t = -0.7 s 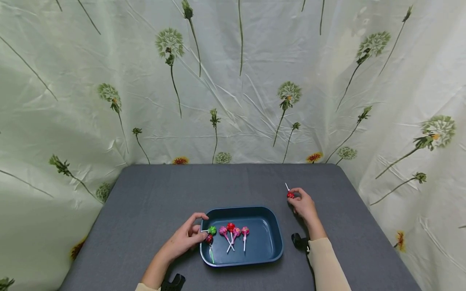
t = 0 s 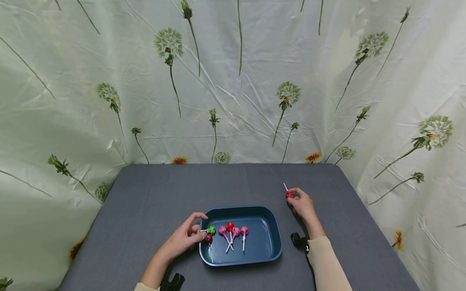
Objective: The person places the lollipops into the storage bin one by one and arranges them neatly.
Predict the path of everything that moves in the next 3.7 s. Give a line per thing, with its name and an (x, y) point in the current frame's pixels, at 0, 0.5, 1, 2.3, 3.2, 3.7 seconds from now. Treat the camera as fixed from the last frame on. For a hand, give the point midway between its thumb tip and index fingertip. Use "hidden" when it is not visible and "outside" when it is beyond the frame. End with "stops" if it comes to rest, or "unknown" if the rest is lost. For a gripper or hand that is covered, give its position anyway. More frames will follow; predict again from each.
red lollipop with white stick: (289, 193) (285, 195) (276, 201) (253, 229) (249, 233) (248, 235)
right hand: (287, 197) (282, 199) (273, 205) (248, 234) (243, 239) (243, 241)

